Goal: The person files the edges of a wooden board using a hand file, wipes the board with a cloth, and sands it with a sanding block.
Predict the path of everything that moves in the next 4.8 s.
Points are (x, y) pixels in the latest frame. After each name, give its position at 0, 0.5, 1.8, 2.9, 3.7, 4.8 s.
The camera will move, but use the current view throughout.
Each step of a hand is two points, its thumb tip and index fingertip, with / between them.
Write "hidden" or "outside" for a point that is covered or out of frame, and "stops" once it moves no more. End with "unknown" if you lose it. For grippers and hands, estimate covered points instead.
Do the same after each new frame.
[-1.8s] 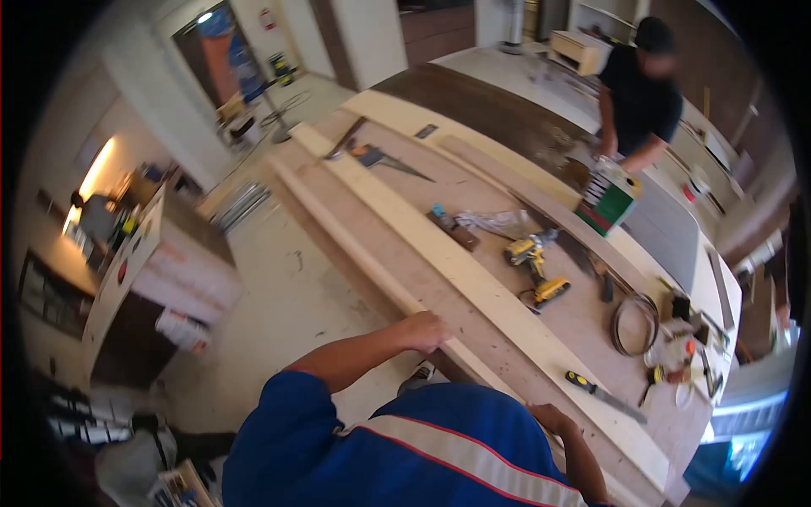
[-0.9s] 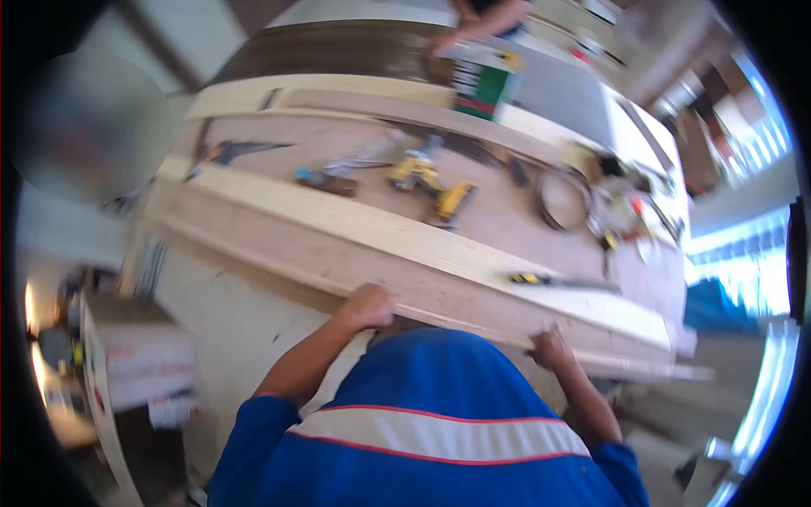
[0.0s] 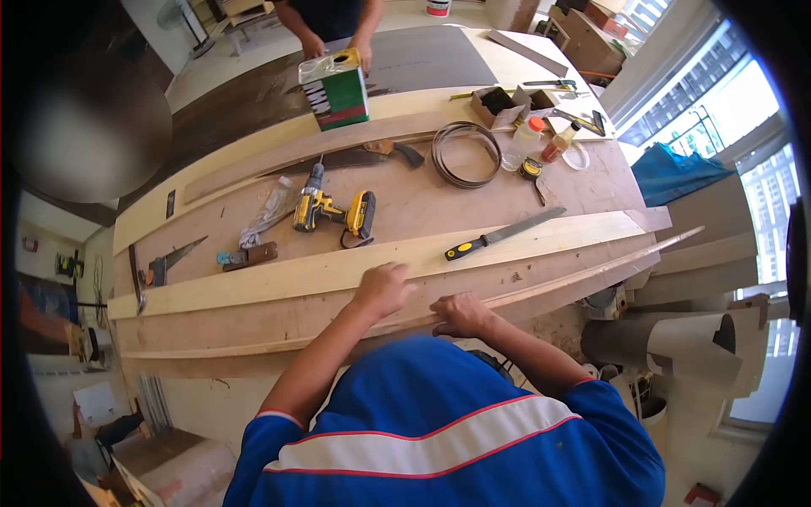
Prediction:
long wooden board with brown laminate face: (416, 322) (361, 329) (174, 372) (172, 367) (143, 370) (148, 368)
hand file with black and yellow handle: (503, 233) (502, 235) (145, 443) (109, 355) stops
left hand: (414, 289)/(404, 276) (478, 259)/(479, 251) (167, 439)/(168, 436) (125, 361)/(114, 350) (126, 358)/(125, 356) (125, 358)/(124, 356)
right hand: (437, 333)/(435, 310) (415, 326)/(408, 308) (176, 370)/(171, 361) (133, 368)/(132, 364) (138, 363)/(137, 361) (139, 379)/(137, 376)

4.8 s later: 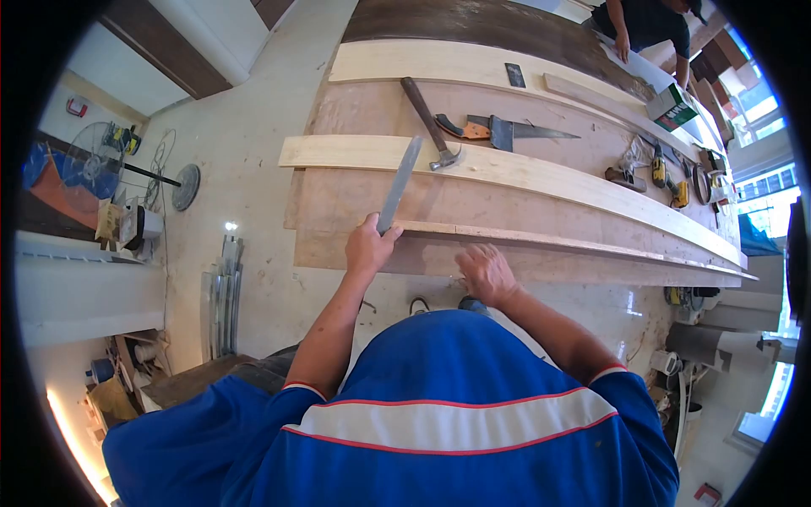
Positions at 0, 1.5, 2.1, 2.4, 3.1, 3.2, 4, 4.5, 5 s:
long wooden board with brown laminate face: (583, 250) (629, 256) (640, 260) (603, 255) (550, 243) (547, 243) (627, 255) (630, 256) (653, 263)
hand file with black and yellow handle: (389, 210) (390, 209) (388, 211) (391, 208) (344, 269) (339, 273) (362, 235) (431, 224) (525, 243)
left hand: (400, 230)/(381, 226) (400, 229)/(381, 225) (397, 232)/(381, 225) (402, 230)/(387, 221) (354, 283)/(336, 253) (346, 283)/(332, 259) (362, 254)/(356, 231) (427, 241)/(421, 215) (533, 255)/(519, 232)
right hand: (468, 271)/(464, 266) (483, 245)/(482, 242) (446, 250)/(447, 242) (451, 249)/(451, 241) (436, 239)/(445, 229) (437, 239)/(445, 230) (448, 233)/(444, 233) (477, 246)/(482, 234) (612, 257)/(614, 248)

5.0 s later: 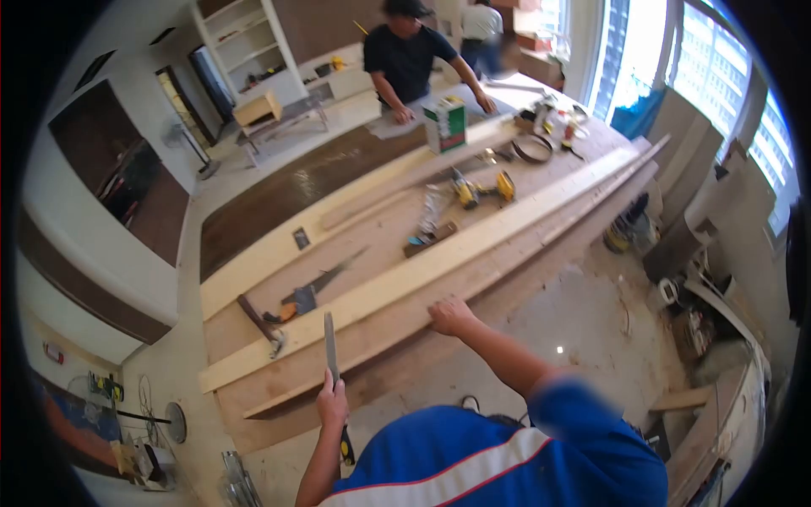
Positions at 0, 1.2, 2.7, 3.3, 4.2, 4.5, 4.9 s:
long wooden board with brown laminate face: (488, 290) (552, 243) (549, 235) (517, 262) (509, 269) stops
hand file with black and yellow handle: (335, 378) (488, 251) (518, 276) (481, 301) (518, 264) (476, 324) (495, 270)
left hand: (342, 383)/(329, 372) (497, 262)/(479, 248) (534, 279)/(506, 280) (492, 309)/(469, 302) (523, 286)/(514, 266) (487, 343)/(471, 330) (504, 288)/(489, 273)
right hand: (434, 326)/(434, 316) (528, 269)/(527, 263) (562, 236)/(560, 229) (524, 263)/(520, 254) (530, 261)/(530, 252) stops

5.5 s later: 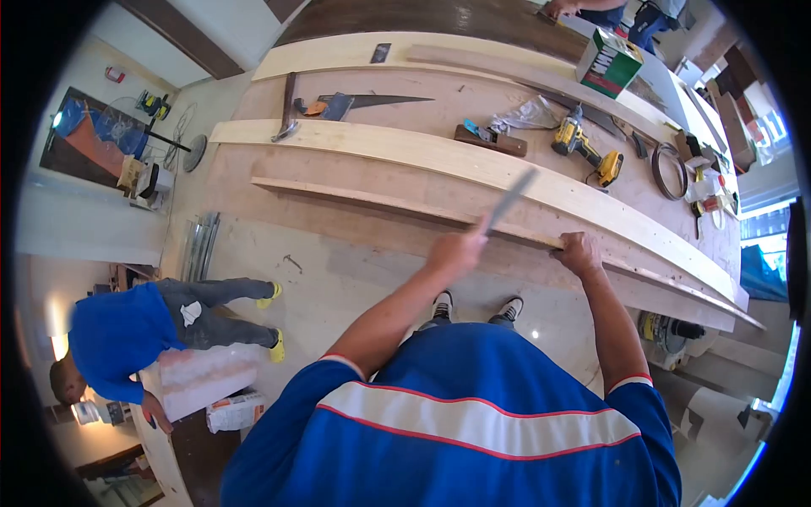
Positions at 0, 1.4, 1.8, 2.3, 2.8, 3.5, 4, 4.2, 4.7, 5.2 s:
long wooden board with brown laminate face: (526, 238) (488, 222) (496, 227) (474, 224) (490, 227) (497, 231) (496, 227) (496, 226) (500, 231) (452, 220)
hand file with black and yellow handle: (492, 219) (440, 194) (441, 193) (371, 200) (331, 212) (351, 200) (286, 217) (352, 187) (312, 202) (282, 220)
left hand: (484, 244)/(486, 216) (435, 216)/(430, 191) (435, 218)/(430, 189) (365, 227)/(366, 195) (326, 238)/(323, 208) (349, 226)/(346, 197) (293, 231)/(283, 206) (352, 213)/(347, 183) (312, 222)/(306, 196) (291, 235)/(283, 211)
right hand: (552, 256)/(562, 248) (552, 255)/(564, 246) (445, 224)/(460, 214) stops

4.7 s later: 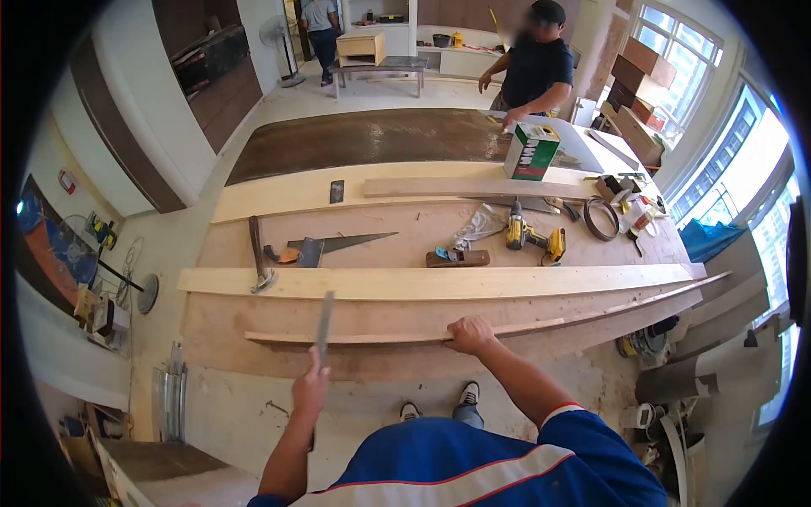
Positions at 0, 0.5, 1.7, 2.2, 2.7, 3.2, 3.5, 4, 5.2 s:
long wooden board with brown laminate face: (494, 333) (451, 338) (449, 338) (457, 336) (458, 336) (415, 337) (404, 339) stops
hand file with black and yellow handle: (321, 352) (294, 374) (314, 368) (329, 356) (408, 334) (257, 368) (239, 357) (242, 354) (248, 345)
left hand: (327, 372)/(313, 348) (308, 387)/(293, 366) (329, 384)/(316, 359) (343, 373)/(333, 348) (412, 347)/(401, 321) (256, 380)/(250, 364) (240, 372)/(235, 353) (241, 368)/(239, 348) (246, 358)/(245, 340)
right hand: (445, 348)/(455, 338) (446, 346)/(455, 333) (444, 345)/(456, 335) (446, 344)/(455, 336) (445, 345)/(456, 334) (337, 354)/(346, 334) (339, 347)/(348, 340) stops

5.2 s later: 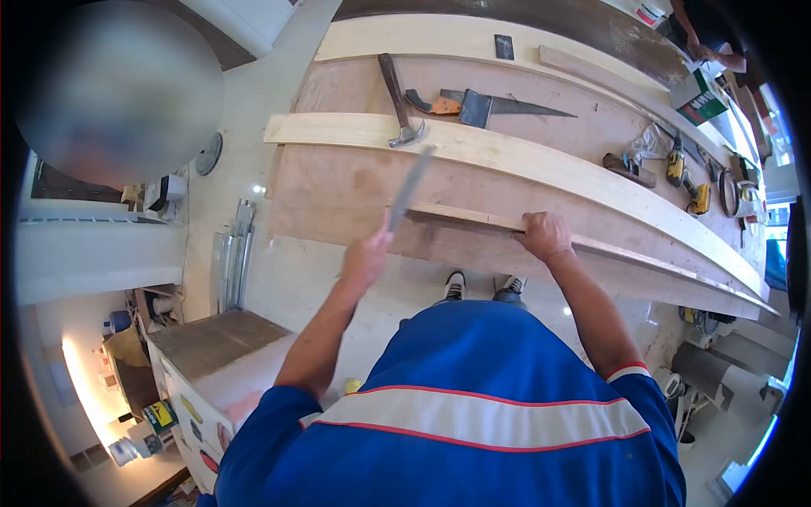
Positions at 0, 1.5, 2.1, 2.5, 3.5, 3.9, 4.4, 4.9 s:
long wooden board with brown laminate face: (598, 250) (641, 261) (644, 263) (651, 267) (686, 276) (684, 275) (681, 264) (637, 265)
hand file with black and yellow handle: (393, 219) (543, 238) (553, 269) (655, 270) (695, 280) (689, 276) (663, 295) (612, 319)
left hand: (390, 237)/(388, 212) (541, 253)/(539, 224) (556, 286)/(557, 256) (641, 286)/(650, 264) (690, 294)/(693, 274) (685, 292)/(688, 270) (668, 304)/(655, 283) (623, 319)/(602, 314)
right hand: (515, 237)/(527, 229) (659, 274)/(668, 268) (658, 274)/(668, 270) (657, 275)/(666, 267) (709, 290)/(716, 286) (709, 290)/(715, 287) (712, 286)/(716, 276) (694, 274)/(699, 270)

